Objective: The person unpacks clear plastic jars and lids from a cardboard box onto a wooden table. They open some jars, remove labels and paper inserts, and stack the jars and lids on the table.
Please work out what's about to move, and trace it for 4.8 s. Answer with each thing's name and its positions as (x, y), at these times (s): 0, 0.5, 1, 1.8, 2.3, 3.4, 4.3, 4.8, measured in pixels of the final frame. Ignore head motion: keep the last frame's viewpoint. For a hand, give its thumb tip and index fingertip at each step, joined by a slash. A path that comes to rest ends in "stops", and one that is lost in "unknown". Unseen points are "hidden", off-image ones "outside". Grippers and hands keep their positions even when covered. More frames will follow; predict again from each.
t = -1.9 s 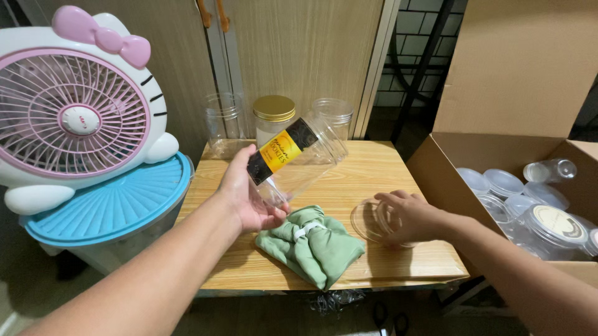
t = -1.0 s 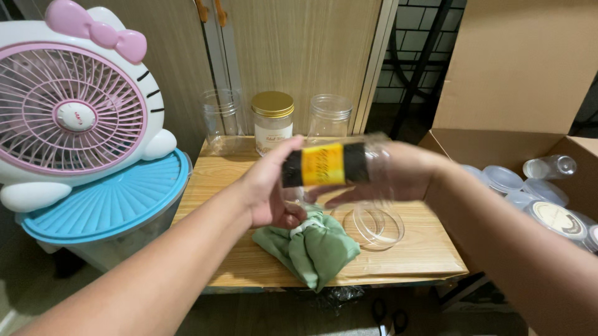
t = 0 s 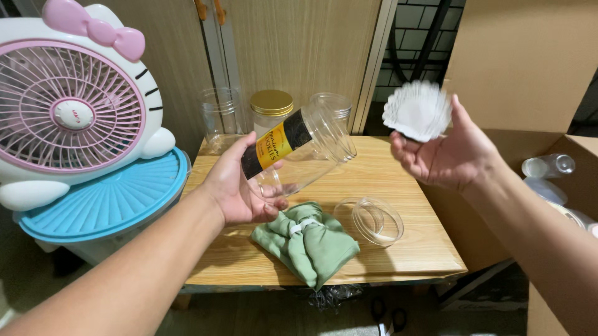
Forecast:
clear jar with black and yellow label: (297, 152) (302, 163) (298, 164) (298, 149) (268, 136) (213, 133) (203, 128) (203, 128)
white lace paper doily: (417, 111) (386, 192) (382, 209) (379, 217) stops
plain clear plastic jar: (331, 110) (331, 110) (331, 110) (331, 110) (331, 110) (331, 110) (311, 140) (314, 144)
clear plastic lid: (330, 101) (330, 101) (330, 101) (330, 101) (330, 101) (330, 101) (341, 128) (349, 129)
left hand: (254, 133)/(282, 163) (259, 143)/(280, 172) (257, 145)/(280, 170) (267, 154)/(267, 162) (275, 164)/(268, 134) (220, 137)/(210, 117) (289, 140)/(259, 132) (265, 130)/(270, 146)
right hand: (452, 98)/(400, 117) (392, 186)/(388, 180) (384, 209)/(385, 191) (327, 151)/(332, 154) (294, 150)/(292, 144) (341, 130)/(339, 113) (334, 104)/(331, 117) (340, 97)/(333, 106)

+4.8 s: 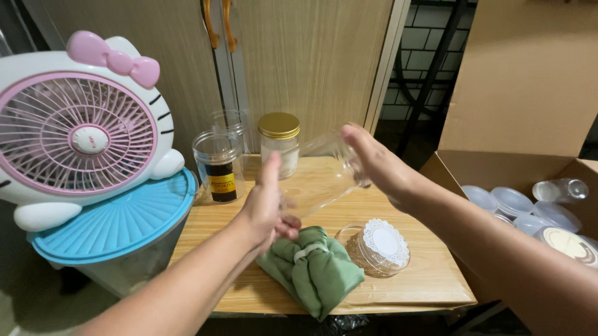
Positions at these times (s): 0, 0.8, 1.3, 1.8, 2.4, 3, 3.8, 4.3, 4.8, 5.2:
clear jar with black and yellow label: (219, 168) (219, 168) (219, 168) (219, 168) (219, 168) (219, 168) (219, 168) (219, 168) (229, 176) (242, 186)
plain clear plastic jar: (320, 174) (319, 168) (316, 177) (291, 186) (287, 187) (252, 208) (215, 216) (207, 214) stops
clear plastic lid: (354, 157) (360, 167) (355, 173) (349, 158) (328, 193) (319, 193) (398, 238) (392, 250) (398, 252) (409, 237)
left hand: (273, 159)/(277, 172) (279, 135)/(278, 140) (274, 146)/(273, 162) (252, 169)/(271, 206) (257, 174)/(261, 192) (263, 213)/(241, 202) (238, 191)/(223, 172) (249, 185)/(237, 168) (231, 168)/(225, 157) (258, 170)/(255, 152)
right hand: (345, 129)/(338, 135) (361, 141)/(347, 148) (353, 142)/(337, 158) (345, 195)/(326, 127) (335, 224)/(306, 172) (319, 230)/(294, 169) (390, 258)/(379, 208) (384, 276)/(370, 217) (386, 272)/(377, 214) (391, 247)/(390, 208)

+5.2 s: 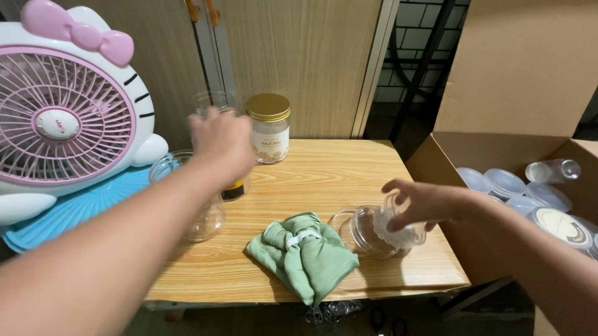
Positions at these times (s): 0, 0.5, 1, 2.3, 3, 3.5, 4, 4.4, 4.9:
white lace paper doily: (392, 229) (357, 209) (336, 196) (357, 177) (363, 214) (363, 222) (368, 225) stops
clear plastic lid: (405, 219) (397, 202) (388, 236) (363, 178) (392, 215) (377, 223) (396, 235) (390, 225) (387, 224)
left hand: (247, 153)/(242, 133) (345, 217)/(353, 204) (338, 214)/(325, 198) (346, 159)/(353, 165) (362, 208)/(353, 204) (350, 207)/(342, 204) (346, 221)/(338, 204) (357, 264)/(350, 194) (356, 252)/(355, 200)
right hand: (387, 230)/(386, 190) (383, 201)/(380, 179) (369, 259)/(366, 196) (352, 209)/(362, 155) (378, 238)/(379, 186) (371, 252)/(365, 189) (381, 261)/(370, 190) (389, 264)/(379, 187) (386, 263)/(376, 188)

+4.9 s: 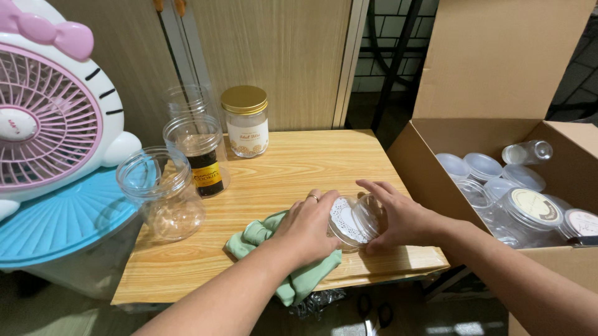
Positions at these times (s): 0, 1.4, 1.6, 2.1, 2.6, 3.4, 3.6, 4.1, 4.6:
clear plastic lid: (349, 226) (357, 220) (357, 222) (382, 222) (401, 225) (410, 224) (412, 225) stops
white lace paper doily: (349, 222) (356, 220) (355, 222) (382, 221) (401, 224) (409, 224) (411, 225) stops
clear plastic lid: (368, 216) (362, 215) (359, 216) (384, 217) (403, 215) (412, 218) (414, 219) stops
left hand: (337, 245)/(335, 193) (355, 186)/(330, 219) (346, 214)/(332, 222) (378, 224)/(361, 228) (396, 241)/(370, 206) (383, 247)/(381, 190) (387, 248)/(384, 189) (390, 253)/(381, 193) (394, 254)/(381, 191)
right hand: (368, 255)/(356, 179) (366, 205)/(358, 203) (361, 211)/(360, 199) (393, 212)/(384, 204) (414, 208)/(406, 202) (414, 213)/(404, 212) (420, 215)/(407, 212) (417, 220)/(411, 218) (415, 218)/(412, 214)

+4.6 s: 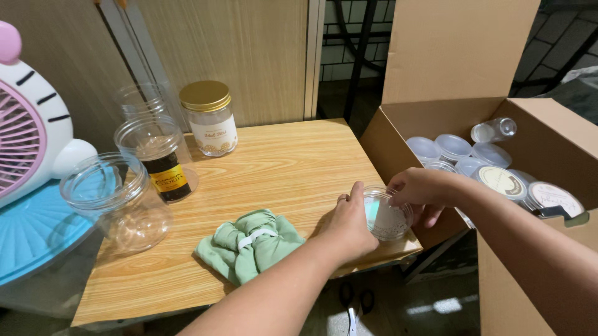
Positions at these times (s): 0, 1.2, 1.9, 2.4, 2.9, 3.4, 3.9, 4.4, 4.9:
clear jar with black and yellow label: (160, 160) (186, 158) (212, 168) (190, 176) (227, 162) (197, 53) (120, 54) (121, 58) (116, 59)
clear plastic lid: (387, 216) (374, 224) stops
plain clear plastic jar: (118, 203) (132, 190) (140, 157) (117, 145) (109, 46) (117, 157) (143, 154) stops
clear plastic lid: (388, 211) (376, 220) stops
left hand: (371, 243)/(355, 180) (132, 195)/(144, 187) (135, 162)/(141, 157) (123, 150)/(126, 142) (108, 52)/(106, 32) (131, 138)/(125, 125) (136, 160)/(138, 151) (132, 162)/(130, 157) (139, 158)/(132, 150)
right hand: (392, 204)/(390, 199) (209, 165)/(201, 161) (239, 189)/(225, 175) (222, 198)/(205, 182) (254, 183)/(239, 168) (236, 69)/(217, 53) (158, 68)/(120, 46) (155, 66)/(113, 42) (159, 65)/(115, 42)

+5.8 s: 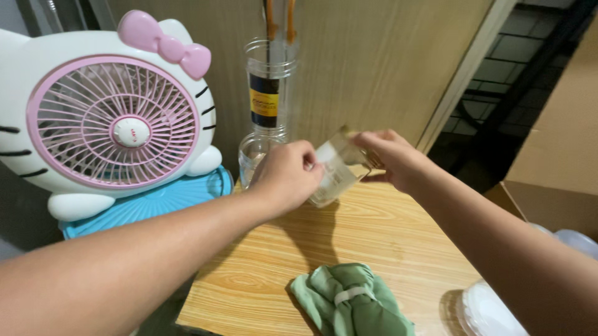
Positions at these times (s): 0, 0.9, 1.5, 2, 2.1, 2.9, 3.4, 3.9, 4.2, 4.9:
clear jar with white label: (335, 171) (383, 203) (371, 197) (354, 205) (359, 204) (352, 198) (351, 207) (350, 205) (324, 193) (328, 202)
gold jar lid: (361, 149) (456, 198) (422, 253) (412, 249) (414, 250) (399, 264) (391, 267) stops
white round paper insert: hidden hidden hidden hidden hidden (363, 218) (365, 224) (397, 216) (420, 212) (394, 259)
left hand: (323, 166)/(311, 159) (344, 162)/(359, 190) (368, 148)/(343, 133) (338, 148)/(337, 162) (342, 151)/(340, 162) (325, 150)/(331, 176) (321, 166)/(333, 190) (318, 163)/(328, 188) (281, 166)/(301, 184) (285, 175)/(305, 196)
right hand: (354, 138)/(362, 142) (439, 180)/(442, 159) (435, 201)/(380, 215) (436, 209)/(376, 215) (424, 213)/(385, 216) (414, 258)/(402, 254) (432, 218)/(417, 217) (428, 218)/(426, 220) (449, 223)/(450, 215) (386, 266)/(392, 248)

